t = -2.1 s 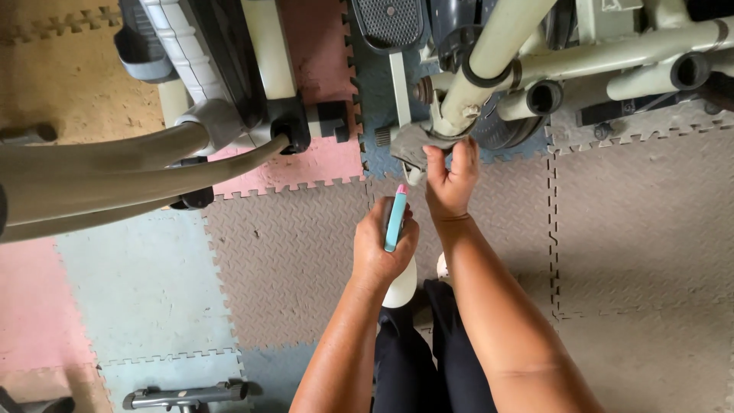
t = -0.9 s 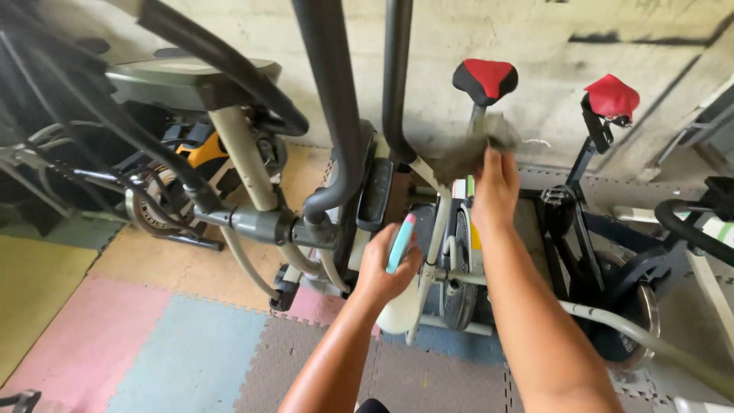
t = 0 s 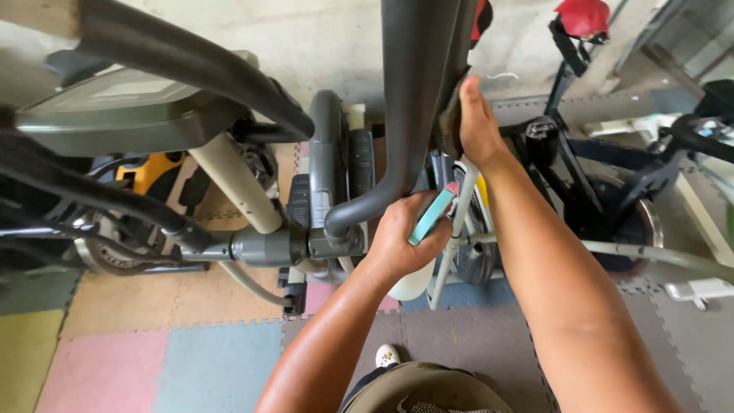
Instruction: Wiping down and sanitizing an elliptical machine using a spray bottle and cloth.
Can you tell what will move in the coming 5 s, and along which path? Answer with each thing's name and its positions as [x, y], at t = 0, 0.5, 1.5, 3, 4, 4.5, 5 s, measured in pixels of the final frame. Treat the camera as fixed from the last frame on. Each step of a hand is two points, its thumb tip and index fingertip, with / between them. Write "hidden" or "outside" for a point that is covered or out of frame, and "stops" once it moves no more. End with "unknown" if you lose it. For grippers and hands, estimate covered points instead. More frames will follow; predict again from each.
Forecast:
white spray bottle with teal trigger head: [420, 247] [419, 246] [493, 222] [491, 208] [507, 195] stops
grey cleaning cloth: [451, 120] [468, 123] [424, 64] [435, 19] [428, 71] [430, 36] hidden
left hand: [444, 223]/[446, 210] [443, 222]/[447, 210] [494, 177]/[485, 171] [493, 164]/[485, 160] [518, 128]/[494, 135] [511, 131]/[494, 145] [523, 133]/[499, 143]
right hand: [474, 76]/[448, 96] [496, 62]/[452, 72] [426, 66]/[423, 55] [436, 103]/[415, 77] [433, 115]/[431, 109] [432, 58]/[427, 37] unknown

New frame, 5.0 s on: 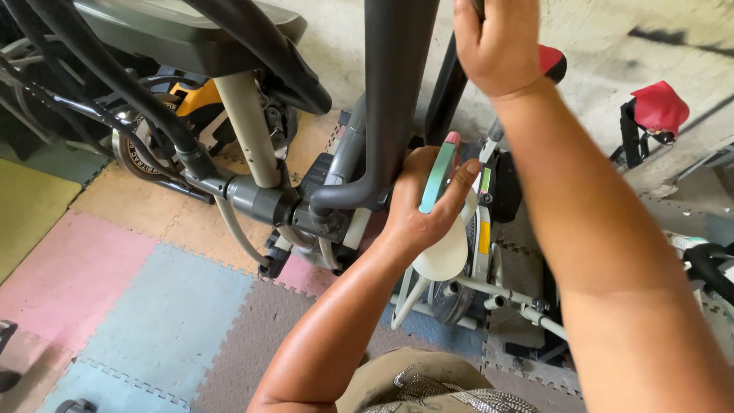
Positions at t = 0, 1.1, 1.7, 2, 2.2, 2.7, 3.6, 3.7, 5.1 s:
white spray bottle with teal trigger head: [439, 217] [438, 223] [434, 216] [434, 220] [429, 217] [426, 224] [416, 222] [416, 226] [431, 223]
grey cleaning cloth: hidden [487, 23] [466, 42] [452, 49] [440, 56] [433, 55] [431, 80] [431, 70] [467, 45]
left hand: [476, 166]/[458, 169] [480, 176]/[457, 183] [476, 178]/[459, 176] [474, 184]/[458, 176] [467, 178]/[453, 174] [459, 183]/[443, 186] [448, 182]/[433, 182] [449, 185]/[431, 185] [475, 185]/[461, 171]

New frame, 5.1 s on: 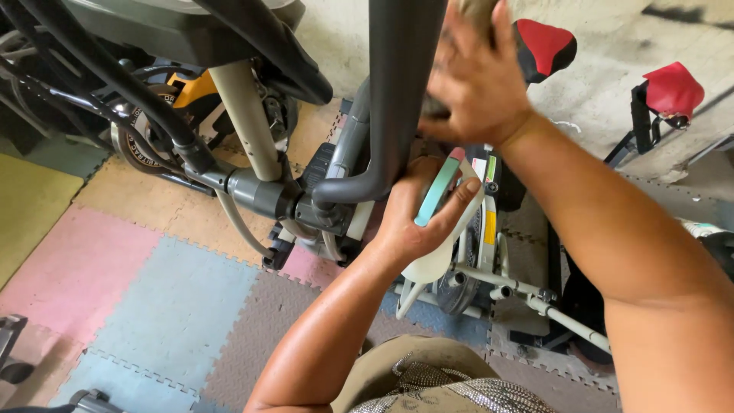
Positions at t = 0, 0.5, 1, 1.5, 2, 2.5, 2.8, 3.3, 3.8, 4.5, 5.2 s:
white spray bottle with teal trigger head: [430, 224] [428, 221] [421, 224] [417, 220] [417, 228] [423, 230] [419, 242] [417, 243] [408, 243] [404, 262] [512, 335]
grey cleaning cloth: [464, 29] [449, 39] [438, 80] [431, 106] [443, 149] [440, 155] [451, 181] [450, 178] [451, 188] [434, 240] [561, 296]
left hand: [475, 184]/[461, 167] [470, 180]/[454, 174] [463, 184]/[448, 181] [455, 182]/[438, 185] [452, 188]/[438, 183] [454, 190]/[439, 193] [448, 205]/[433, 205] [446, 205]/[432, 208] [435, 209]/[421, 210] [432, 233]/[421, 229] [571, 335]/[557, 314]
right hand: [423, 96]/[426, 70] [417, 79]/[430, 16] unknown

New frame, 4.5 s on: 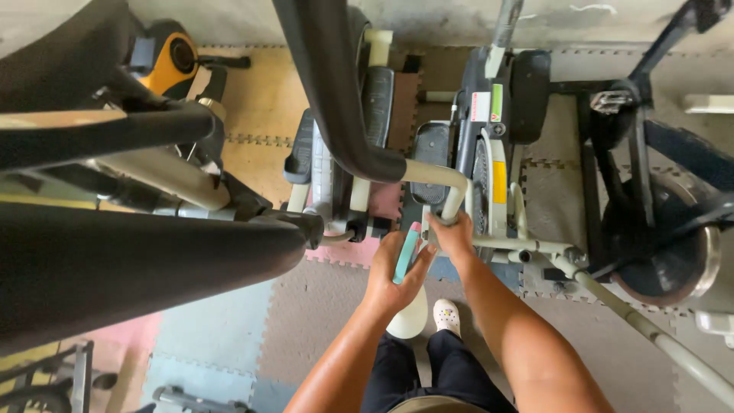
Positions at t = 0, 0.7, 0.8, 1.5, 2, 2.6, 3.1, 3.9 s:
white spray bottle with teal trigger head: [406, 287] [540, 392] outside outside outside outside outside outside
grey cleaning cloth: [447, 219] [602, 295] [665, 381] outside outside outside outside outside
left hand: [433, 247]/[421, 241] [616, 390]/[596, 358] outside outside outside outside outside outside
right hand: [426, 214]/[442, 213] [653, 299]/[615, 274] outside/[699, 379] outside outside outside outside outside

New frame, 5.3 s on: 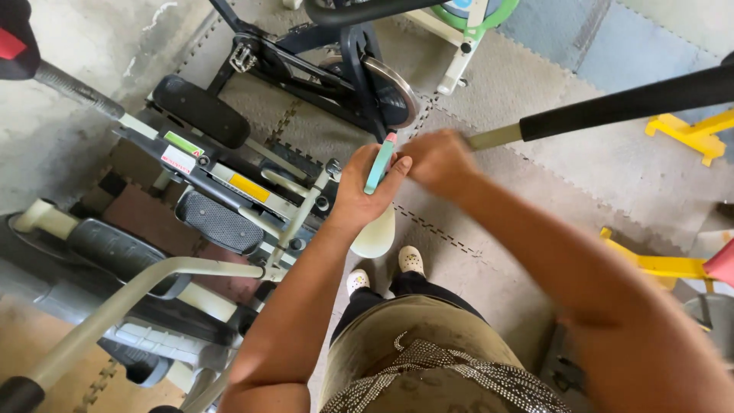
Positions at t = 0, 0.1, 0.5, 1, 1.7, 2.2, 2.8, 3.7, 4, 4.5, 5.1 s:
white spray bottle with teal trigger head: [375, 202] [376, 201] [387, 199] [391, 186] [363, 216] [353, 233] [377, 190] [326, 324] outside outside outside
grey cleaning cloth: [456, 145] [435, 152] [418, 147] [454, 138] [416, 139] [392, 155] [491, 120] [289, 177] outside outside outside
left hand: [406, 164]/[390, 168] [407, 159]/[391, 165] [412, 152]/[396, 156] [414, 137]/[396, 143] [367, 181]/[355, 180] [356, 196]/[342, 194] [395, 148]/[381, 139] [302, 283]/[280, 288] outside outside unknown
right hand: [406, 171]/[417, 167] [437, 167]/[451, 152] [418, 153]/[436, 143] [454, 154]/[474, 129] [398, 158]/[399, 153] [374, 170]/[373, 160] [521, 109]/[506, 106] [317, 90]/[234, 135] [32, 394]/outside outside outside

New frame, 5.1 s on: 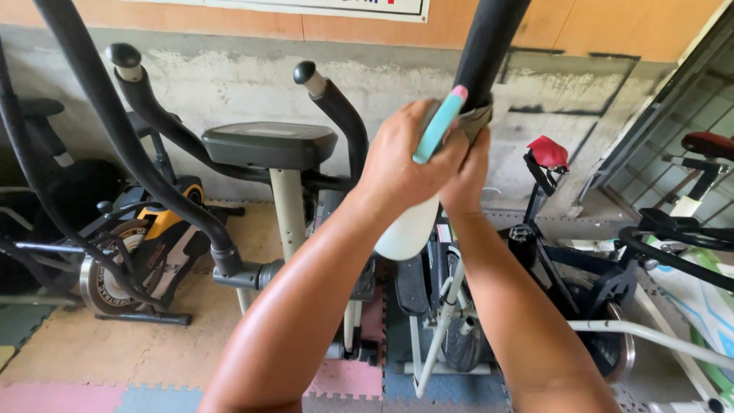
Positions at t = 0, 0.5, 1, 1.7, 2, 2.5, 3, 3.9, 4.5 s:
white spray bottle with teal trigger head: [415, 184] [418, 200] [405, 198] [328, 192] [316, 187] [312, 177] [313, 175] [336, 155] [326, 173]
grey cleaning cloth: [473, 120] [488, 27] [477, 65] [434, 111] [432, 57] [433, 68] [434, 79] [422, 64] [448, 90]
left hand: [456, 136]/[443, 126] [458, 141]/[438, 139] [440, 145]/[424, 141] [368, 153]/[365, 149] [351, 151]/[354, 146] [347, 146]/[351, 141] [352, 142]/[352, 139] [369, 101]/[382, 103] [363, 131]/[367, 135]
right hand: [452, 135]/[465, 119] [460, 29]/[496, 17] [431, 84]/[500, 46] [408, 142]/[427, 112] [429, 96]/[444, 63] [400, 154]/[406, 143] [409, 128]/[411, 118] [423, 82]/[439, 68] [414, 148]/[415, 125]

